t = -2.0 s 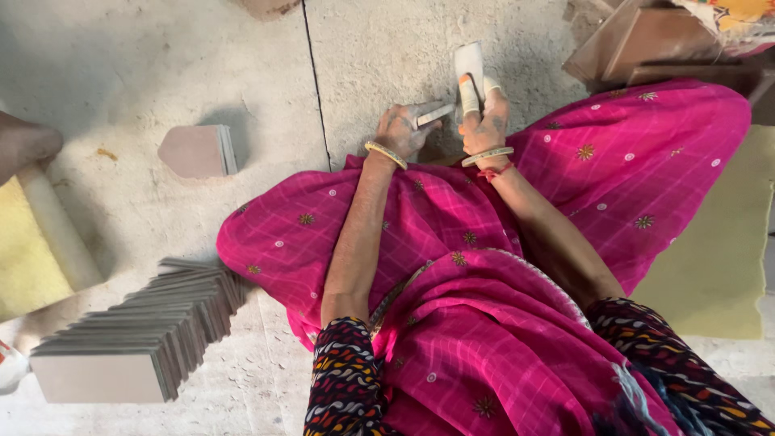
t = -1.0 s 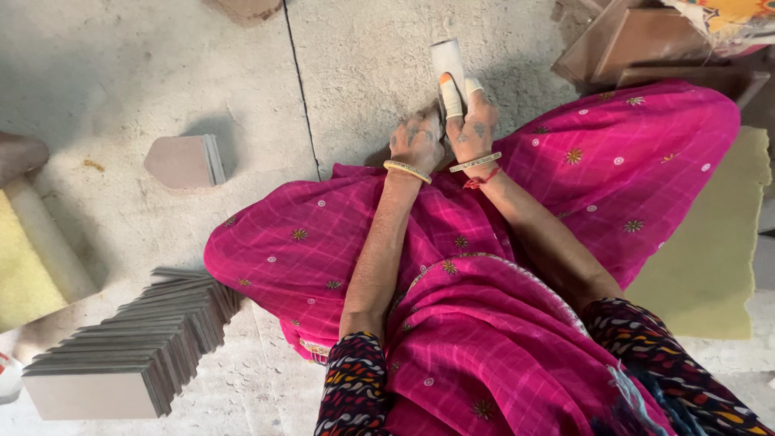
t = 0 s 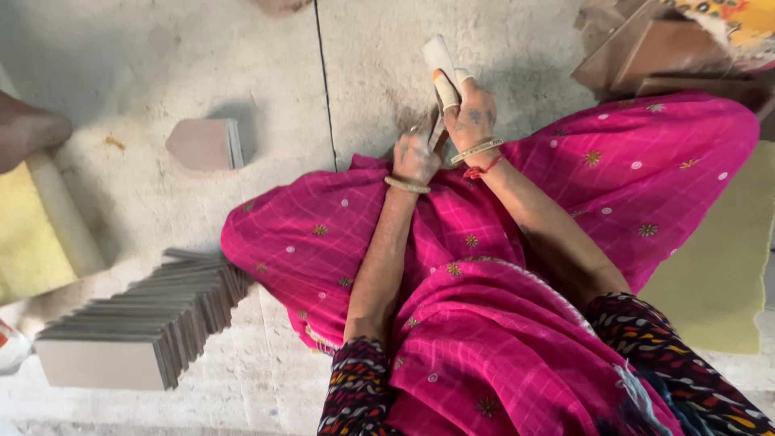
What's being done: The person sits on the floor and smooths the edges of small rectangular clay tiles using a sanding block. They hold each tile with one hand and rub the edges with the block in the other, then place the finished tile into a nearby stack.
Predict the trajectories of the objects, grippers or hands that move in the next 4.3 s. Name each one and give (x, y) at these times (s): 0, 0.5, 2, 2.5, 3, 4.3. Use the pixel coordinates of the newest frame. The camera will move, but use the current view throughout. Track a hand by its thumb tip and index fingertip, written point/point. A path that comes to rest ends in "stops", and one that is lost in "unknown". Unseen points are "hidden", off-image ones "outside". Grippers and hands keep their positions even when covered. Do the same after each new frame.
pale grey sanding block: (440, 62) (426, 69) (436, 116) (437, 102) (440, 88) (448, 58)
dusty pinkish pointed clay tiles: (435, 127) (431, 129) (441, 105) (439, 119) (447, 119) (445, 108)
left hand: (433, 137)/(440, 114) (431, 147)/(428, 111) (445, 124)/(444, 100) (443, 129)/(446, 115) (452, 133)/(445, 102) (444, 136)/(442, 85)
right hand: (450, 102)/(453, 83) (434, 98)/(430, 76) (480, 142)/(462, 114) (461, 128)/(455, 91) (445, 97)/(454, 81) (467, 73)/(467, 48)

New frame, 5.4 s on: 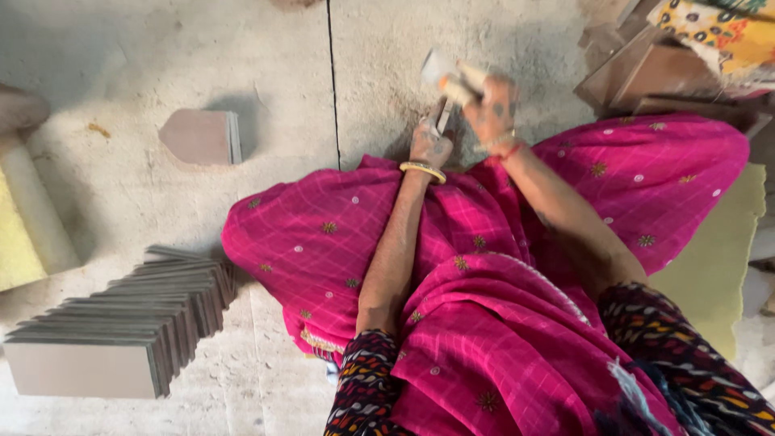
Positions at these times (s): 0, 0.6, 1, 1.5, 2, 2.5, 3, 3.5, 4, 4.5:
pale grey sanding block: (442, 71) (489, 66) (449, 82) (442, 78) (438, 78) (454, 58) (470, 36) (444, 65) (444, 60) (445, 80)
right hand: (450, 89)/(464, 69) (495, 77)/(498, 67) (449, 95)/(455, 85) (445, 97)/(452, 83) (441, 98)/(448, 83) (459, 82)/(470, 66) (484, 67)/(490, 45) (456, 90)/(469, 74) (457, 83)/(464, 61) (470, 95)/(469, 73)

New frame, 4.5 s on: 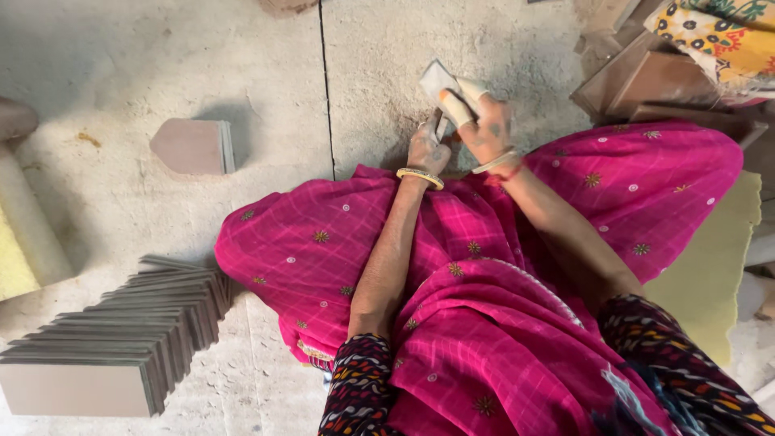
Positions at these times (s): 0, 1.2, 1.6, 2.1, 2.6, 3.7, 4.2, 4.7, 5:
pale grey sanding block: (441, 85) (450, 64) (474, 47) (455, 59) (432, 74) (435, 86) (430, 79) (431, 90) (492, 82)
dusty pinkish pointed clay tiles: (440, 124) (443, 117) (442, 111) (446, 113) (441, 118) (428, 122) (433, 122) (430, 118) (439, 105)
left hand: (443, 138)/(443, 94) (442, 140)/(440, 101) (444, 136)/(440, 96) (451, 129)/(445, 92) (451, 128)/(445, 97) (425, 126)/(430, 107) (425, 119)/(426, 100) (428, 123)/(431, 105) (441, 119)/(434, 104)
right hand: (466, 100)/(464, 78) (466, 93)/(465, 72) (482, 73)/(481, 63) (469, 84)/(466, 62) (451, 85)/(453, 66) (446, 111)/(451, 89) (444, 112)/(443, 94) (445, 118)/(444, 95) (485, 109)/(487, 102)

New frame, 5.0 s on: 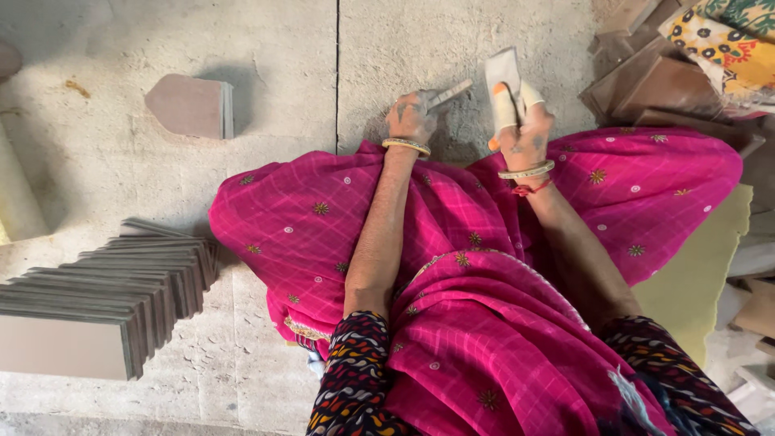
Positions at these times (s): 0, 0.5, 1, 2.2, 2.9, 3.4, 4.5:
pale grey sanding block: (504, 74) (448, 70) (453, 68) (440, 79) (495, 69) (431, 109) (406, 68)
dusty pinkish pointed clay tiles: (446, 94) (442, 111) (455, 119) (439, 116) (440, 77) (421, 96) (443, 75)
left hand: (447, 108)/(441, 93) (433, 94)/(444, 86) (453, 132)/(452, 104) (456, 127)/(464, 104) (460, 99)/(440, 40) (373, 61)/(424, 56) (386, 61)/(424, 36)
right hand: (494, 100)/(496, 94) (450, 85)/(462, 82) (461, 86)/(467, 68) (460, 104)/(449, 90) (500, 77)/(501, 73) (431, 139)/(434, 117) (407, 132)/(407, 84)

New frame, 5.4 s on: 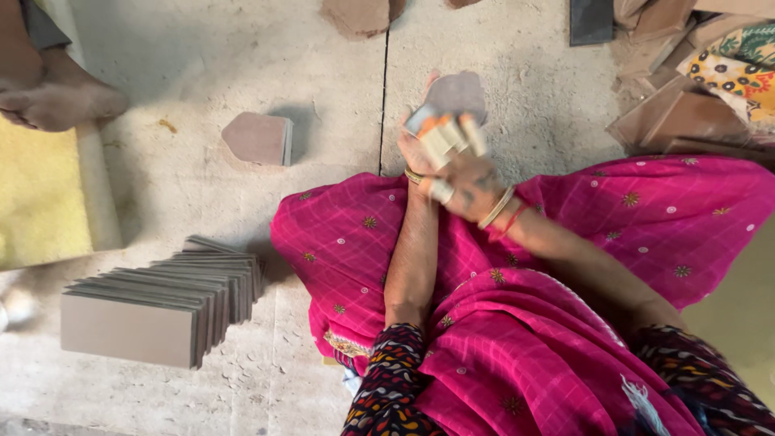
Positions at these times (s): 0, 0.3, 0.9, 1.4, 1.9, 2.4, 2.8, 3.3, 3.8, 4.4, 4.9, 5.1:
pale grey sanding block: (425, 122) (442, 90) (426, 112) (446, 71) (445, 78) (439, 114) (425, 117) (452, 76) (438, 116) (496, 106) (503, 99) (502, 99)
dusty pinkish pointed clay tiles: (455, 103) (442, 112) (459, 99) (448, 125) (440, 112) (435, 103) (441, 104) (431, 111) (431, 102) (420, 109) (345, 102) (271, 105)
left hand: (414, 108)/(447, 94) (405, 110)/(441, 85) (403, 111)/(434, 86) (436, 114)/(459, 86) (398, 123)/(438, 79) (388, 125)/(426, 78) (383, 129)/(416, 81) (381, 124)/(417, 72) (382, 130)/(413, 72) (364, 126)/(402, 72) (328, 91)/(316, 99) (257, 91)/(234, 103)
right hand: (418, 160)/(427, 122) (431, 148)/(439, 120) (425, 163)/(433, 119) (434, 132)/(449, 105) (433, 154)/(451, 126) (431, 164)/(445, 110) (420, 165)/(434, 112) (435, 147)/(451, 120) (436, 173)/(452, 121) (510, 119)/(502, 107) (495, 131)/(489, 130) (493, 133)/(489, 129)

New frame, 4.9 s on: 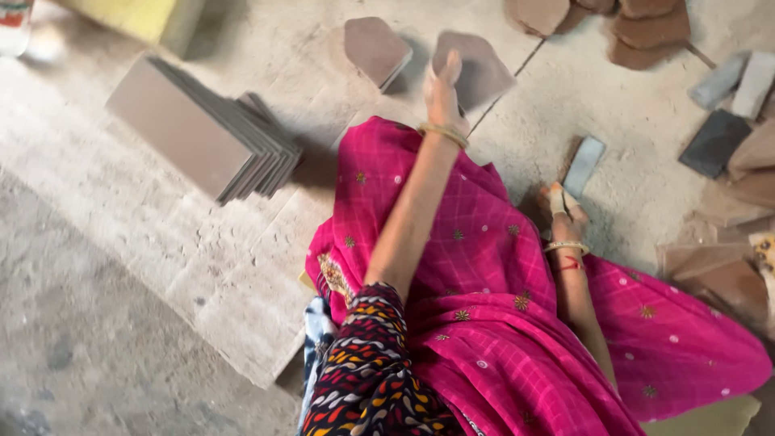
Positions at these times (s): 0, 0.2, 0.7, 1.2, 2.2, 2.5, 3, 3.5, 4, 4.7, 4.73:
pale grey sanding block: (584, 166) (582, 165) (579, 167) (577, 168) (575, 165) (592, 154) (582, 154) (579, 153) (580, 147) (589, 149) (589, 150)
dusty pinkish pointed clay tiles: (472, 73) (412, 28) (372, 53) (379, 48) (378, 53) (373, 43) stops
brown pointed clay tile: (539, 12) (539, 12) (539, 12) (539, 12) (539, 12) (539, 12) outside outside (523, 98) (551, 132) (550, 132)
left hand: (458, 53)/(436, 53) (402, 8)/(368, 3) (361, 51)/(331, 43) (387, 65)/(357, 21) (399, 63)/outside (451, 76)/(460, 40) (535, 47)/outside (515, 48)/outside (501, 68)/(495, 61) (526, 139)/(532, 125) (529, 146)/(535, 132)
right hand: (558, 187)/(552, 183) (555, 187)/(551, 182) (550, 186)/(544, 184) (548, 189)/(544, 184) (553, 184)/(561, 176) (548, 179)/(566, 172) (573, 171)/(603, 157) (563, 173)/(599, 158) (571, 167)/(591, 155) (566, 166)/(585, 163) (567, 172)/(583, 166)

